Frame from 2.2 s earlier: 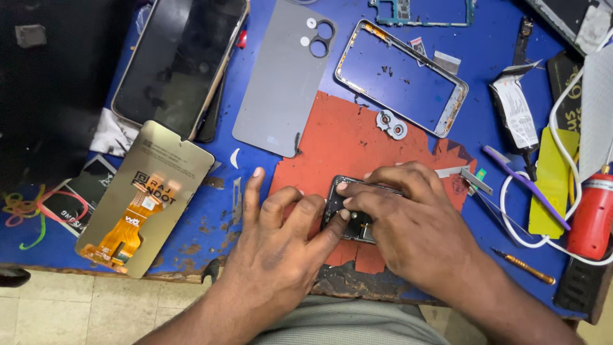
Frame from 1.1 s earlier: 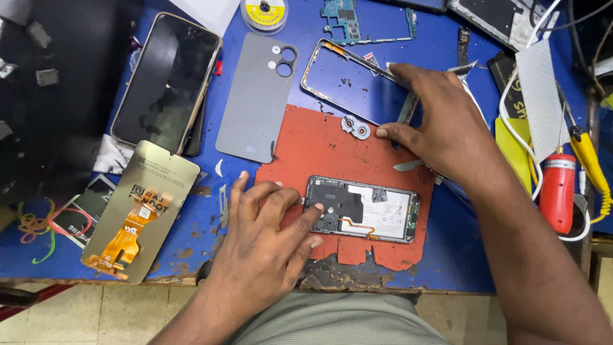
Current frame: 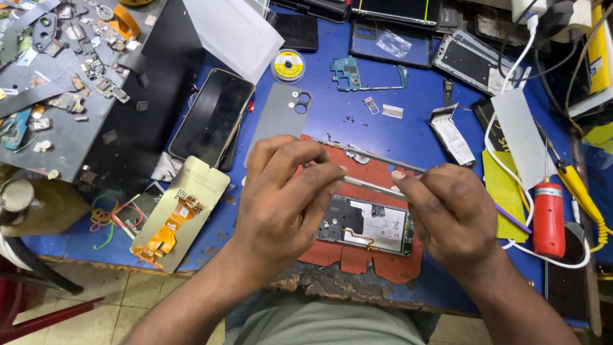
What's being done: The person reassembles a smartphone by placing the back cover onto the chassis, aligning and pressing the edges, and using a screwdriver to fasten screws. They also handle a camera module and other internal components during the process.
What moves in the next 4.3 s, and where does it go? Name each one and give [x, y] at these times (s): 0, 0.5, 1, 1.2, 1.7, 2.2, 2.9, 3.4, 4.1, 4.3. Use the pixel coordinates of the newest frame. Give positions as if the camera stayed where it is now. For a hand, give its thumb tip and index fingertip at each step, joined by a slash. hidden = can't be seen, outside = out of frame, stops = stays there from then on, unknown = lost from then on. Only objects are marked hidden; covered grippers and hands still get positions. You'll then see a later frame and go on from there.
silver phone frame: [364, 172] [380, 165] [355, 186] [348, 187] [359, 201] [357, 222] [352, 219] [354, 221] [350, 239] [355, 234]
opened smartphone with black screen: [362, 225] [362, 225] [362, 225] [362, 225] [362, 225] [362, 225] [362, 225] [362, 225] [351, 241] [356, 236]
left hand: [334, 182]/[337, 166] [239, 127]/[222, 101] [305, 153]/[318, 129] [295, 153]/[308, 131] [307, 158]/[322, 138] [309, 226]/[317, 185] [313, 235]/[318, 183] [313, 238]/[318, 185] [319, 269]/[328, 217] [316, 245]/[336, 217]
right hand: [405, 187]/[401, 173] [423, 179]/[421, 168] [412, 200]/[380, 189] [425, 189]/[366, 190] [421, 209]/[361, 190] [383, 264]/[373, 207] [375, 260]/[373, 193] [374, 263]/[374, 194] [364, 271]/[365, 225] [376, 266]/[369, 223]

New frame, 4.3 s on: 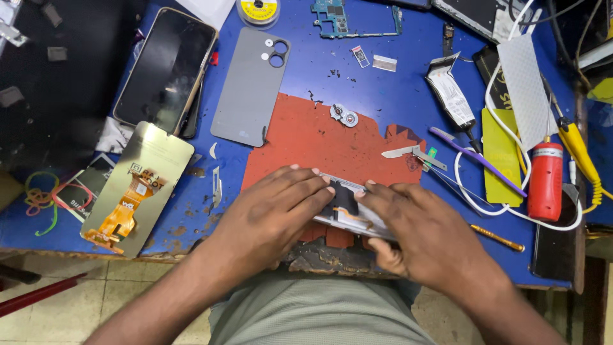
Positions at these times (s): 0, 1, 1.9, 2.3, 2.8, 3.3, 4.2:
silver phone frame: [351, 207] [361, 172] [328, 276] [331, 266] [343, 273] [350, 272] [314, 266]
opened smartphone with black screen: [351, 207] [361, 177] [328, 286] [330, 276] [343, 283] [352, 281] [318, 276]
left hand: [307, 221]/[328, 189] [342, 176]/[340, 126] [316, 278]/[364, 198] [327, 256]/[361, 204] [346, 266]/[367, 224] [350, 270]/[347, 192] [333, 278]/[332, 216]
right hand: [373, 240]/[366, 194] [375, 184]/[377, 160] [351, 249]/[352, 234] [361, 278]/[363, 259] [362, 265]/[356, 246] [353, 270]/[341, 245] [353, 260]/[351, 251]

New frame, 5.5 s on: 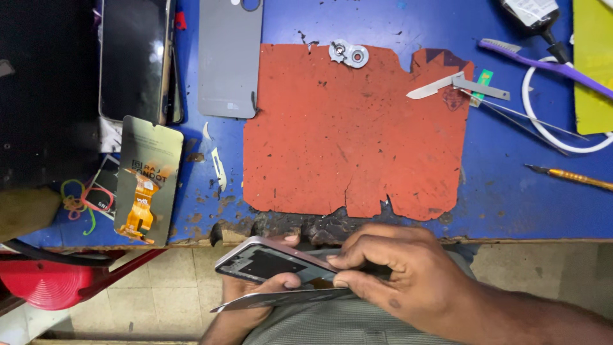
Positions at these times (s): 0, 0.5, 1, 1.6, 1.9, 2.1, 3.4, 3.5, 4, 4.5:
silver phone frame: [280, 265] [288, 269] [283, 271] [287, 271] [286, 271] [289, 271] [289, 270] [292, 272] [295, 274] [300, 281]
opened smartphone with black screen: [283, 272] [289, 275] [283, 276] [287, 276] [286, 276] [289, 275] [289, 275] [293, 277] [296, 279] [301, 288]
left hand: [295, 274]/[286, 245] [286, 277]/[274, 246] [296, 278]/[283, 248] [297, 282]/[291, 251] [297, 281]/[291, 252] [298, 281]/[291, 247] [291, 281]/[272, 225] [284, 284]/[268, 225] [285, 282]/[258, 224] [282, 297]/[268, 234]
right hand: [345, 284]/[338, 269] [359, 291]/[359, 275] [341, 289]/[332, 261] [319, 279]/[320, 256] [314, 284]/[311, 256] [312, 284]/[310, 257] [343, 295]/[330, 265] [355, 297]/[347, 269] [370, 301]/[369, 283] [372, 308]/[361, 289]

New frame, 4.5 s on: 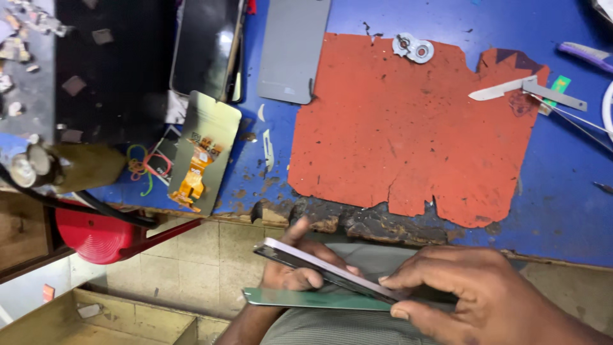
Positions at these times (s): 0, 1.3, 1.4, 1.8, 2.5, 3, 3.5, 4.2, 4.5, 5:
silver phone frame: [330, 268] [340, 268] [341, 268] [342, 277] [333, 240] [400, 181] [476, 117] [466, 128] [456, 130] [443, 136]
opened smartphone with black screen: [330, 276] [340, 276] [341, 274] [338, 282] [334, 255] [415, 180] [489, 125] [474, 135] [464, 137] [452, 141]
left hand: [310, 282]/[304, 219] [348, 286]/[351, 250] [348, 281]/[350, 245] [323, 285]/[334, 240] [334, 252]/[334, 212] [409, 153]/[378, 76] [426, 216]/[398, 224] [421, 197]/[396, 204] [420, 180]/[403, 180] [413, 168]/[384, 180]
right hand: [402, 307]/[392, 286] [366, 277]/[386, 273] [364, 270]/[385, 267] [355, 252]/[348, 270] [370, 268]/[352, 220] [463, 157]/[428, 128] [561, 107]/[530, 126] [543, 126]/[510, 140] [529, 125]/[500, 126] [508, 131]/[480, 94]

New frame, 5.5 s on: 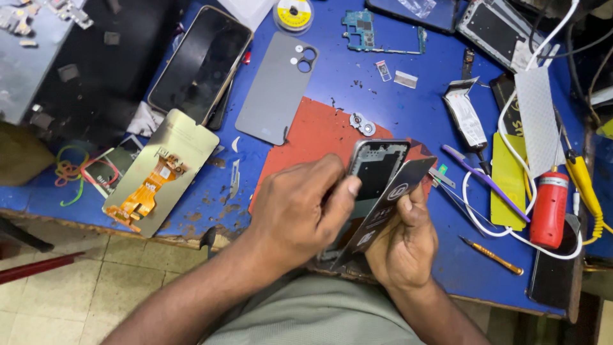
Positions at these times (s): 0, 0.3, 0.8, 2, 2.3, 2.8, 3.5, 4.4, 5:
silver phone frame: [366, 196] [366, 196] [375, 185] [341, 191] [328, 201] [319, 199] [333, 183] [334, 217] [336, 216]
opened smartphone with black screen: [374, 201] [374, 198] [375, 185] [341, 191] [328, 201] [319, 199] [331, 193] [335, 213] [336, 216]
left hand: [354, 182]/[331, 192] [351, 184]/[341, 184] [351, 224]/[347, 180] [301, 246]/[287, 121] [300, 191]/[288, 123] [294, 179]/[293, 136] [302, 192]/[291, 165] [281, 215]/[301, 197] [299, 218]/[320, 191]
right hand: [409, 199]/[392, 163] [406, 198]/[392, 161] [381, 194]/[431, 135] [375, 231]/[369, 222] [372, 237]/[364, 218] [378, 214]/[372, 208] [385, 217]/[386, 204] [398, 230]/[409, 201] [370, 238]/[369, 206]

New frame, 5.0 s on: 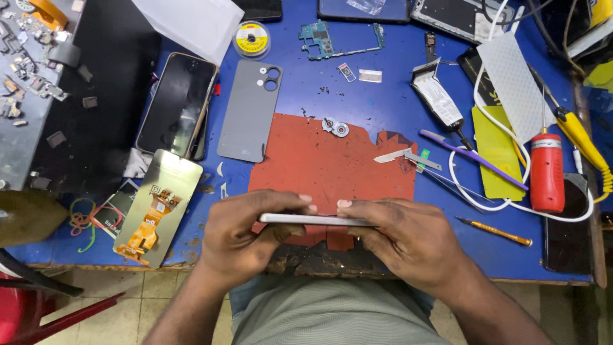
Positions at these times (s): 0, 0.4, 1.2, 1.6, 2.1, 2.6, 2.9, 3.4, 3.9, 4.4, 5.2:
silver phone frame: [321, 219] [324, 197] [354, 101] [346, 130] [345, 133] [344, 133] [344, 132] [344, 143] [346, 141] [349, 138] [343, 183]
opened smartphone with black screen: [321, 219] [324, 202] [354, 101] [346, 130] [345, 133] [344, 133] [344, 132] [344, 143] [346, 141] [349, 141] [343, 183]
left hand: [286, 227]/[299, 199] [303, 204]/[287, 167] [353, 77]/[339, 58] [342, 108]/[338, 98] [341, 112]/[337, 103] [340, 113]/[336, 101] [340, 109]/[336, 99] [345, 120]/[339, 111] [336, 109]/[340, 106] [346, 128]/[350, 90] [225, 103]/[234, 79]
right hand: [360, 234]/[350, 204] [355, 224]/[359, 192] [385, 126]/[393, 87] [373, 152]/[380, 119] [370, 158]/[377, 124] [370, 158]/[376, 124] [369, 157]/[375, 119] [360, 169]/[358, 144] [362, 167]/[359, 143] [377, 169]/[371, 142] [379, 195]/[369, 180]

